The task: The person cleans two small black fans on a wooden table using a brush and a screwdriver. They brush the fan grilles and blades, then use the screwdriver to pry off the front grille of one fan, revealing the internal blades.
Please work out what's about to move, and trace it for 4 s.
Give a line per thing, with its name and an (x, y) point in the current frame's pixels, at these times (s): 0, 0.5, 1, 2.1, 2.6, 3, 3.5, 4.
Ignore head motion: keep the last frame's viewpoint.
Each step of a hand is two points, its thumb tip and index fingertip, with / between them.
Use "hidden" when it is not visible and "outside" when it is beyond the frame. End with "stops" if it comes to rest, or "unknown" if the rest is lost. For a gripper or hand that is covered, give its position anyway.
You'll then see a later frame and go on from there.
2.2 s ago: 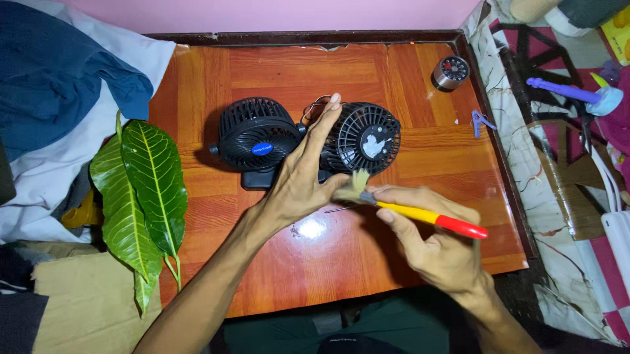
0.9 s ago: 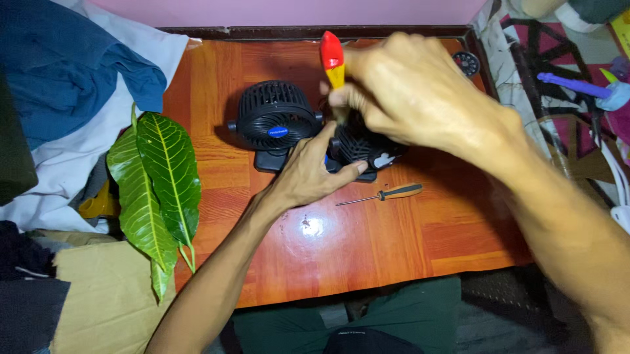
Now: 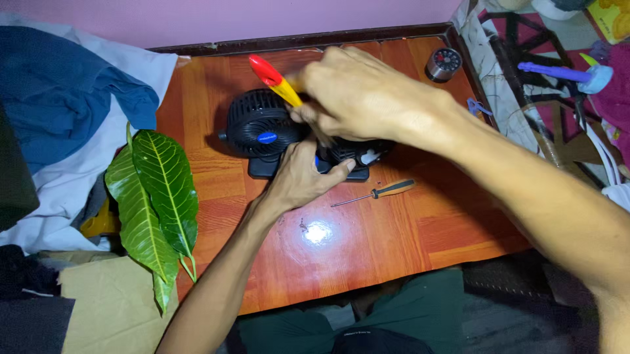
yellow and red paintbrush: (292, 97) (309, 80) (361, 21) (389, 83) (396, 55) (378, 79) (417, 60) (415, 80)
left hand: (349, 166)/(335, 142) (346, 165)/(336, 133) (348, 164)/(341, 130) (346, 163)/(335, 116) stops
right hand: (302, 113)/(310, 104) (333, 90)/(318, 90) (356, 44)/(347, 39) (384, 90)/(385, 83) (381, 73)/(394, 63) (370, 85)/(380, 76) (399, 75)/(401, 67) (409, 88)/(403, 79)

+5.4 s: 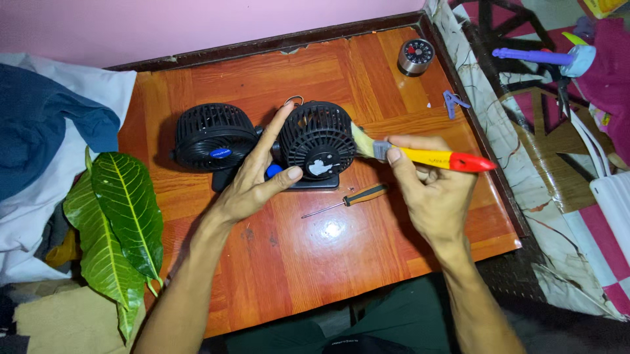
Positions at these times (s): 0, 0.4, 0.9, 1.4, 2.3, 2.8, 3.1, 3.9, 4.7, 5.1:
yellow and red paintbrush: (418, 155) (417, 165) (408, 185) (381, 202) (396, 199) (427, 197) (378, 215) (364, 212) (308, 224) (301, 196)
left hand: (303, 175)/(289, 105) (305, 174)/(287, 103) (313, 182)/(285, 109) (318, 179)/(279, 105) (320, 177)/(285, 108) (321, 174)/(277, 107) (315, 171)/(275, 99) (306, 168)/(274, 106) (297, 161)/(271, 107) (293, 160)/(270, 107)
right hand: (402, 149)/(406, 138) (400, 155)/(406, 145) (392, 175)/(395, 165) (363, 195)/(365, 179) (378, 193)/(383, 178) (406, 188)/(417, 173) (365, 208)/(369, 189) (348, 201)/(350, 181) (292, 214)/(287, 198) (281, 188)/(276, 171)

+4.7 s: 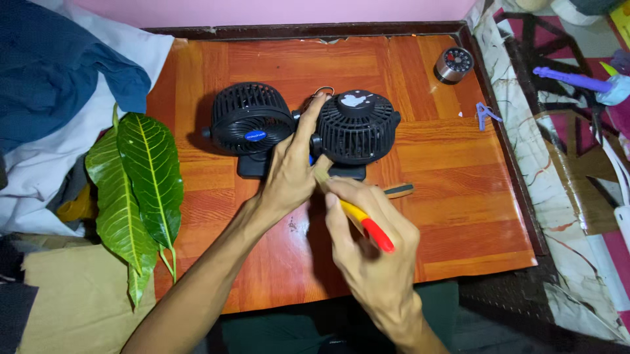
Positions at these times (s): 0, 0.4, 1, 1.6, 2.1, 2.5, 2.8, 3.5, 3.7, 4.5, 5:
yellow and red paintbrush: (352, 210) (348, 189) (409, 169) (499, 185) (436, 182) (469, 160) (448, 126) (436, 145) (411, 135) (455, 141) (494, 131)
left hand: (333, 150)/(319, 92) (329, 149)/(318, 92) (326, 156)/(328, 96) (331, 149)/(322, 92) (330, 149)/(324, 94) (330, 149)/(324, 97) (327, 149)/(322, 96) (327, 149)/(324, 95) (318, 152)/(323, 94) (343, 160)/(327, 95) (348, 153)/(322, 122)
right hand: (336, 198)/(335, 182) (333, 170)/(333, 153) (385, 155)/(387, 143) (455, 162)/(470, 135) (395, 169)/(393, 165) (413, 149)/(411, 150) (410, 132)/(404, 135) (369, 138)/(373, 132) (365, 144)/(366, 143) (420, 146)/(417, 147) (452, 132)/(449, 122)

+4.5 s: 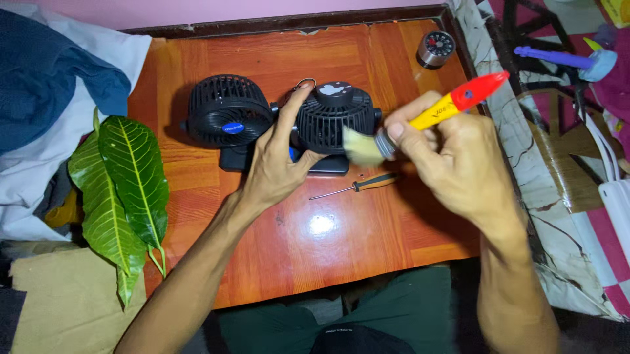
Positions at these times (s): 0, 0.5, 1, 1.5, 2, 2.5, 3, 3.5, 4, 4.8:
black twin-head fan: (281, 121) (279, 121) (284, 120) (288, 120) (293, 123) (287, 118) (285, 117) (285, 117) (285, 118) (209, 99)
yellow and red paintbrush: (427, 118) (466, 105) (451, 140) (438, 147) stops
orange and black screwdriver: (356, 186) (356, 186) (356, 186) (356, 186) (373, 183) (447, 85) (390, 99) (374, 107) (373, 106) (284, 57)
left hand: (327, 149)/(304, 84) (331, 142)/(303, 112) (321, 134)/(299, 95) (328, 145)/(308, 94) (314, 138)/(336, 107) (336, 143)/(308, 86) (347, 175)/(307, 85) (347, 174)/(309, 85) (347, 175)/(308, 85) (287, 124)/(224, 50)
right hand: (401, 129)/(398, 129) (431, 111)/(428, 102) (431, 136)/(450, 119) (392, 187)/(394, 160) (399, 201)/(401, 185) (489, 50)/(480, 47) (390, 78)/(406, 57) (363, 91)/(378, 61) (358, 91)/(373, 61) (252, 36)/(277, 6)

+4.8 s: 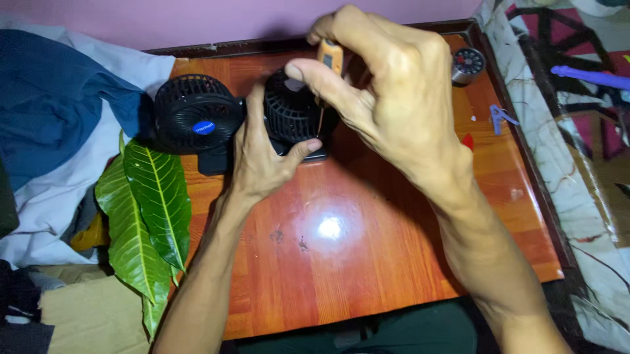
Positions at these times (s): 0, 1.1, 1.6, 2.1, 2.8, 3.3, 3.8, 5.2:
orange and black screwdriver: (326, 84) (308, 83) (315, 83) (310, 76) (316, 78) (310, 74) (314, 83) (310, 74)
right hand: (298, 65)/(325, 37) (301, 69)/(305, 37) (314, 58)/(313, 29) (319, 56)/(309, 25) (312, 58)/(313, 23) (319, 51)/(304, 18) (311, 48)/(312, 30) (317, 41)/(314, 13)

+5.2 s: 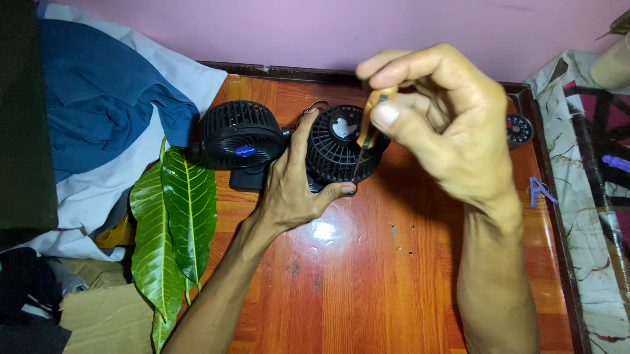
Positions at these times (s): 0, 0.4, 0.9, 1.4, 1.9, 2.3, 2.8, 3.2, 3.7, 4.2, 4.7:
black twin-head fan: (292, 144) (291, 143) (292, 143) (289, 142) (289, 143) (289, 144) (282, 147) (285, 148) (273, 152) (279, 147) (287, 145)
orange and black screwdriver: (368, 132) (370, 135) (370, 131) (367, 133) (362, 132) (364, 142) (402, 130) (400, 136) (410, 121) (423, 113) (399, 120)
left hand: (356, 192)/(309, 108) (356, 191)/(311, 108) (356, 190)/(309, 108) (355, 189)/(308, 106) (355, 190)/(307, 109) (355, 192)/(306, 109) (345, 177)/(333, 151) (357, 183)/(355, 173) (374, 156)/(306, 95) (359, 196)/(350, 127) (339, 210)/(337, 134)
right hand: (380, 102)/(383, 79) (372, 104)/(379, 79) (377, 105)/(374, 81) (391, 108)/(375, 89) (378, 116)/(361, 85) (369, 107)/(353, 89) (420, 74)/(404, 58) (413, 78)/(399, 64) (429, 64)/(416, 47) (453, 56)/(441, 39) (429, 65)/(424, 49)

